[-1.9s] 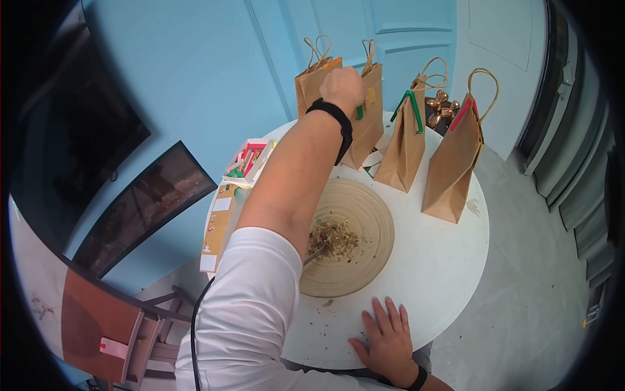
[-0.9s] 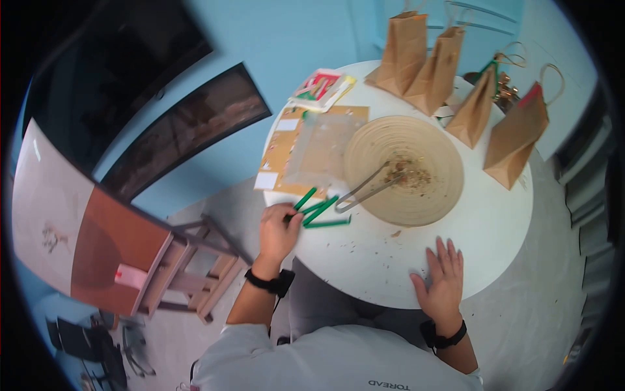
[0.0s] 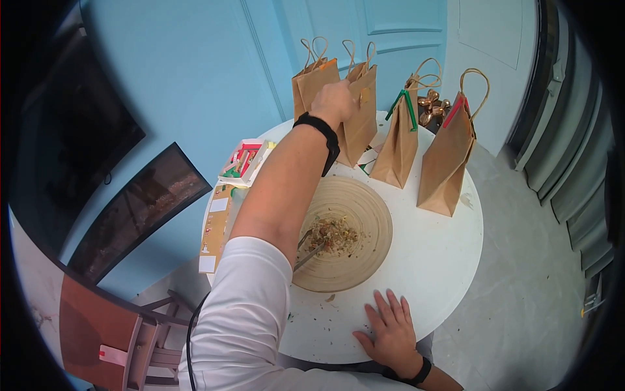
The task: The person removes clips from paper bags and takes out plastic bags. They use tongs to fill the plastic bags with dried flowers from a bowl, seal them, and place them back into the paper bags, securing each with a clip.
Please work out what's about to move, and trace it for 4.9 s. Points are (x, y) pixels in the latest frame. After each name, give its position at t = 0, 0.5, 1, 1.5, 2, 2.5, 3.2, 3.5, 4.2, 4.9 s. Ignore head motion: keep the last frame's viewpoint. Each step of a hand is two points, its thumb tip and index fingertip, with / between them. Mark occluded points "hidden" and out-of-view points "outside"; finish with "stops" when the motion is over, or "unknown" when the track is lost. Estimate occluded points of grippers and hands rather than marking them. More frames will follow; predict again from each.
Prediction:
brown paper bag with yellow sticker: (358, 117) (328, 97) (369, 248) (437, 337) (430, 320) (433, 336) (509, 290) (506, 291) (488, 283) (178, 212)
zip plastic bag with orange dots: hidden hidden hidden hidden hidden hidden (351, 243) (418, 266) (403, 307) (389, 305)
left hand: (350, 102)/(348, 92) (298, 77)/(293, 63) (251, 345)/(218, 326) outside outside outside/(404, 381) (346, 300)/(345, 247) (409, 273)/(411, 246) (390, 358)/(386, 313) (161, 240)/(161, 238)
right hand: (357, 334)/(370, 310) (357, 334)/(370, 310) (399, 352)/(414, 303) (479, 330)/(452, 306) (480, 342)/(454, 306) (480, 340)/(459, 305) (510, 328)/(502, 300) (508, 325)/(494, 297) (490, 323)/(469, 293) (456, 345)/(438, 298)

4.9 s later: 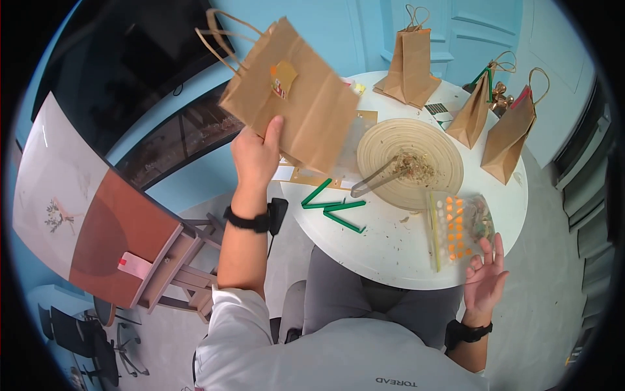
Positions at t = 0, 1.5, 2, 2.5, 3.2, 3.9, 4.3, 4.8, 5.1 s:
brown paper bag with yellow sticker: (293, 103) (292, 120) stops
zip plastic bag with orange dots: (461, 228) (471, 223) (469, 232) (468, 210) (469, 200) (444, 154) (438, 147) (438, 142) (440, 132)
left hand: (278, 117)/(272, 119) (441, 244)/(447, 229) (429, 252)/(431, 238) (469, 245)/(474, 233) (464, 184)/(466, 176) (422, 219)/(416, 183) (425, 225)/(420, 190) (427, 224)/(423, 190) (429, 226)/(425, 192)
right hand: (511, 271)/(496, 234) (450, 244)/(453, 234) (501, 224)/(498, 222) (505, 214)/(505, 209) (491, 206)/(462, 194) (459, 136)/(458, 136) (451, 120)/(452, 120) (446, 107)/(451, 104) (439, 97)/(441, 94)

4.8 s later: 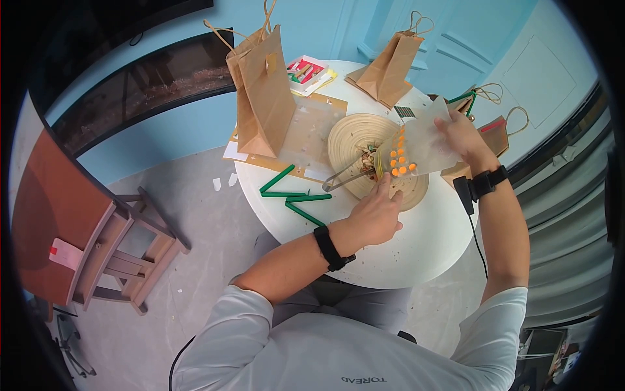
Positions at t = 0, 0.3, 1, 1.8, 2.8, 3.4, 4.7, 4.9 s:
zip plastic bag with orange dots: (415, 147) (421, 139) (421, 123) (431, 123) (456, 191) (453, 239) (453, 216) (453, 216)
left hand: (398, 226)/(396, 191) (401, 229)/(399, 194) (401, 234)/(399, 200) (401, 234)/(401, 199) (440, 226)/(446, 220) (438, 263)/(446, 236) (419, 95)/(421, 67) (411, 54)/(408, 31)
right hand: (436, 118)/(437, 116) (434, 108)/(433, 104) (433, 101)/(434, 97) (457, 101)/(453, 102) (474, 197)/(467, 184) (464, 219)/(461, 216) (435, 274)/(441, 232) (434, 273)/(440, 234)

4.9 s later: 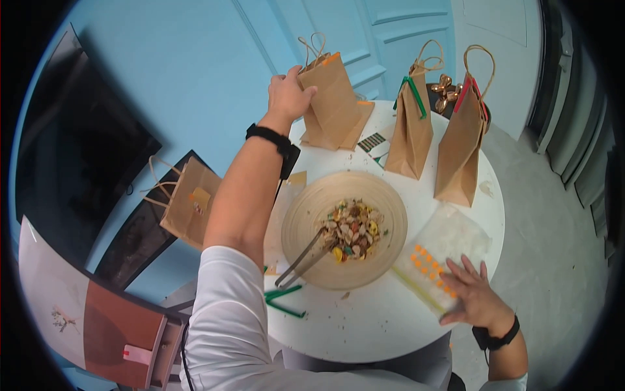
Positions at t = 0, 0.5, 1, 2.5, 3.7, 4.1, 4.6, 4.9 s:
brown paper bag with orange tape: (330, 103) (314, 99) (271, 185) (394, 333) (372, 343) (354, 358) (322, 366) (151, 255)
zip plastic bag with orange dots: hidden hidden hidden hidden (130, 328) (184, 370) outside (192, 363)
left hand: (314, 91)/(297, 69) (290, 75)/(284, 74) (158, 160)/(160, 151) outside (75, 321)/(74, 292) outside/(279, 364) (262, 376)/(251, 359) (142, 300)/(148, 299)
right hand: (442, 329)/(443, 279) (441, 329)/(442, 278) (455, 306)/(478, 251) outside (421, 382)/outside outside outside (356, 384)/(348, 390)

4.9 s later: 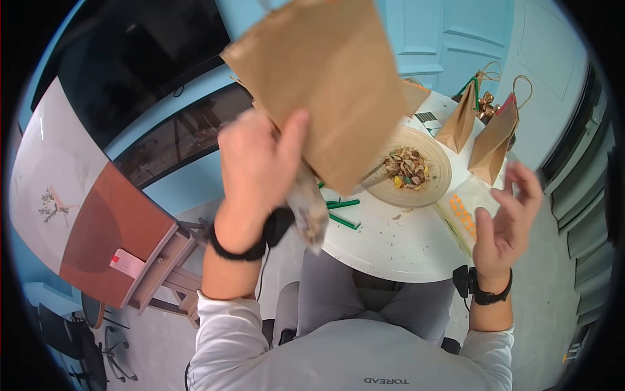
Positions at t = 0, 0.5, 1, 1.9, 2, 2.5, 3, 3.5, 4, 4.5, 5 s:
brown paper bag with orange tape: (322, 88) (342, 94) (341, 104) (339, 111) stops
zip plastic bag with orange dots: (308, 210) (336, 161) (339, 167) (357, 184) (399, 224) (448, 244) (447, 246) (443, 242) (441, 243) (439, 243) (459, 212)
left hand: (304, 115)/(290, 126) (334, 97)/(324, 103) (345, 119)/(326, 119) (347, 160)/(364, 128) (393, 205)/(408, 167) (451, 229)/(454, 230) (451, 245)/(451, 248) (444, 255)/(444, 252) (411, 236)/(408, 237) (415, 282)/(416, 264) (445, 198)/(450, 192)
right hand: (478, 208)/(489, 190) (445, 256)/(446, 243) (445, 259)/(445, 245) (449, 264)/(448, 252) (456, 263)/(453, 253) (456, 252)/(457, 248) (461, 233)/(452, 240) (451, 240)/(445, 243) (474, 235)/(478, 256) (470, 230)/(479, 250) (476, 242)/(456, 245)

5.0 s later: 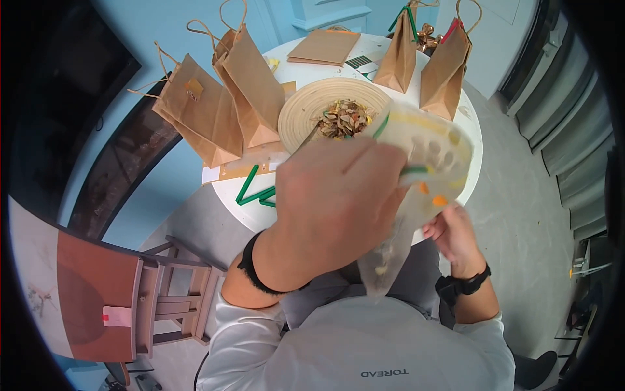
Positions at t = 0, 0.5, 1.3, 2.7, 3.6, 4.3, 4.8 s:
zip plastic bag with orange dots: (415, 191) (401, 122) (361, 96) (353, 82) (353, 70) (358, 73) (362, 73)
left hand: (390, 173)/(395, 164) (365, 120)/(363, 106) (323, 91)/(326, 99) (319, 96)/(323, 106) (320, 90)/(322, 100) (319, 88)/(323, 96) (320, 87)/(326, 91)
right hand: (449, 198)/(425, 204) (449, 127)/(411, 123) (387, 59)/(382, 73) (365, 44)/(375, 31) (356, 24)/(365, 16) (370, 23)/(366, 19) (378, 25)/(371, 20)

